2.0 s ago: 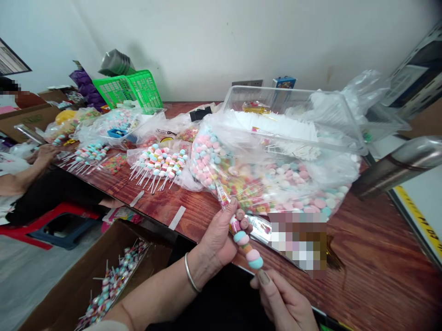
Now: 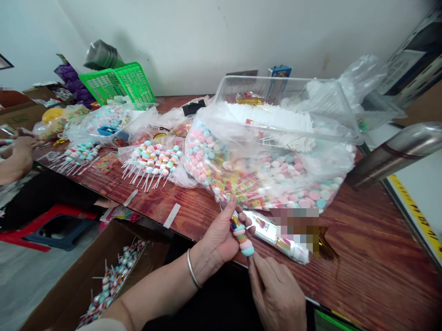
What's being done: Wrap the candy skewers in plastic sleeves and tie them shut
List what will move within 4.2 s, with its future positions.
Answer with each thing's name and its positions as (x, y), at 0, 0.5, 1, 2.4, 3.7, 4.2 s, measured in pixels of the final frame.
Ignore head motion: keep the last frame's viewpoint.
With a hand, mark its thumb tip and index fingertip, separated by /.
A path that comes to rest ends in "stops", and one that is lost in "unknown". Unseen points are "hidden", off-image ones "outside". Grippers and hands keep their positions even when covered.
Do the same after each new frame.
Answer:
clear printed plastic sleeve: (230, 211) (231, 208) (231, 210) (233, 207) (235, 213) (243, 214)
pastel marshmallow candy skewer: (242, 234) (244, 232) (243, 233) (243, 225) (241, 225) (247, 223)
left hand: (236, 197)/(239, 210) (234, 197)/(236, 198) (232, 195)/(236, 206) (237, 198)/(243, 206) (236, 199)/(242, 204) (245, 204)/(249, 209)
right hand: (252, 261)/(246, 257) (255, 254)/(249, 261) (254, 258)/(251, 260) (252, 245)/(251, 257) (252, 246)/(247, 257) (256, 247)/(253, 250)

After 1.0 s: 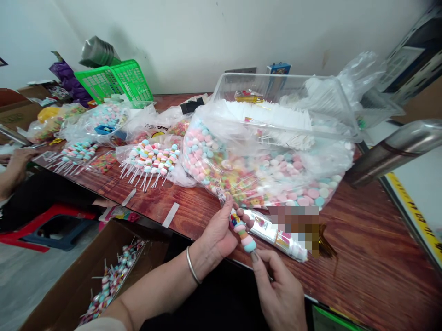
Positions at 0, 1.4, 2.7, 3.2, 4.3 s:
clear printed plastic sleeve: (230, 210) (232, 206) (235, 213) (242, 213) (242, 224)
pastel marshmallow candy skewer: (242, 233) (242, 225) (240, 224) (246, 222) (241, 245)
left hand: (231, 194)/(235, 205) (236, 197)/(242, 205) (235, 198)/(241, 203) (244, 204)/(248, 208) (251, 221)/(252, 230)
right hand: (253, 257)/(250, 259) (251, 244)/(250, 256) (251, 245)/(246, 256) (255, 246)/(252, 249) (249, 251)/(245, 249)

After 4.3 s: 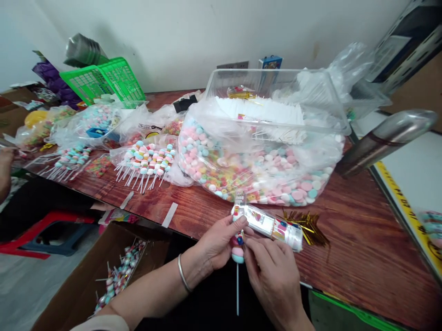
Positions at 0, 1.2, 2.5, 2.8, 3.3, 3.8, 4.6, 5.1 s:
clear printed plastic sleeve: (239, 221) (236, 216) (237, 209) (251, 223) (244, 216) (252, 220) (289, 251) (294, 237)
pastel marshmallow candy skewer: (238, 241) (236, 217) (239, 213) (252, 225) (245, 218) (250, 220) (289, 251) (292, 237)
left hand: (248, 217)/(249, 225) (248, 212)/(247, 220) (255, 227)/(261, 221) (261, 243)/(270, 240) (256, 235)/(259, 240) (242, 223)/(247, 222) (260, 239)/(279, 242) (266, 238)/(280, 229)
right hand: (247, 246)/(243, 244) (250, 245)/(246, 250) (252, 236)/(247, 230) (257, 244)/(252, 251) (266, 252)/(256, 255) (317, 244)/(316, 252) (319, 239)/(315, 237) (287, 245)/(285, 252)

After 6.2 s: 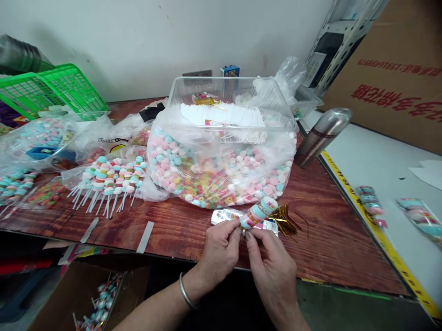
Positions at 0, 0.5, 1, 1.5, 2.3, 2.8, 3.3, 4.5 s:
clear printed plastic sleeve: (258, 213) (233, 275) (225, 309) (102, 303) hidden hidden hidden hidden
pastel marshmallow candy skewer: (256, 214) (234, 272) (225, 307) (102, 303) hidden hidden hidden hidden
gold twist tie: (244, 231) (252, 242) hidden hidden hidden hidden hidden hidden
clear printed plastic sleeve: hidden hidden hidden (226, 218) (235, 219) (230, 221) (224, 223) (169, 219)
left hand: (240, 229)/(249, 232) (222, 230)/(258, 262) (221, 295)/(236, 304) (117, 303)/(104, 314) (227, 207)/(230, 209) (206, 207)/(205, 213) (218, 217)/(218, 216) (158, 209)/(160, 217)
right hand: (249, 236)/(246, 237) (256, 248)/(253, 254) (228, 255)/(225, 260) (229, 214)/(229, 218) (234, 221)/(242, 204) (244, 218)/(237, 210) (233, 226)/(233, 228) (185, 216)/(186, 217)

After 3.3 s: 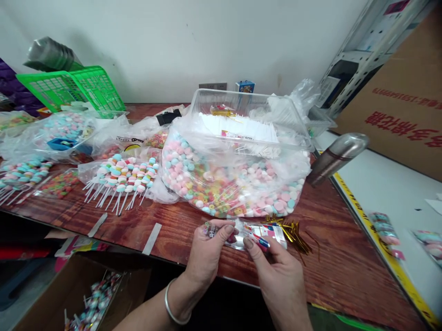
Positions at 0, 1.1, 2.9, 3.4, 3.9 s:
clear printed plastic sleeve: (237, 234) (181, 223) (170, 225) (110, 240) (85, 249)
left hand: (232, 227)/(230, 226) (172, 212)/(171, 221) (160, 213)/(160, 220) (100, 230)/(104, 238) (74, 239)/(79, 246)
right hand: (246, 238)/(245, 241) (199, 223)/(199, 223) unknown

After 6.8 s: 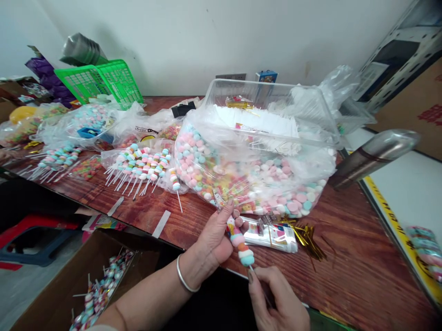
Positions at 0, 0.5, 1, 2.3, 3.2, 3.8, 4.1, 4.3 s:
clear printed plastic sleeve: (225, 215) (232, 220) (233, 217) (235, 216) (234, 215) (246, 217) (250, 220) (256, 230)
pastel marshmallow candy skewer: (239, 243) (243, 245) (240, 236) (240, 225) (234, 215) (247, 220) (252, 224) (257, 234)
left hand: (235, 200)/(233, 211) (235, 202)/(237, 212) (244, 208)/(242, 218) (244, 208)/(248, 217) (252, 222)/(268, 232) (262, 241)/(272, 233) (265, 245)/(273, 240) (264, 261)/(274, 258)
right hand: (251, 276)/(249, 282) (257, 261)/(256, 286) (248, 262)/(246, 267) (251, 256)/(246, 259) (251, 249)/(253, 243) (261, 250)/(256, 251) (264, 254)/(255, 251) (264, 263)/(256, 272)

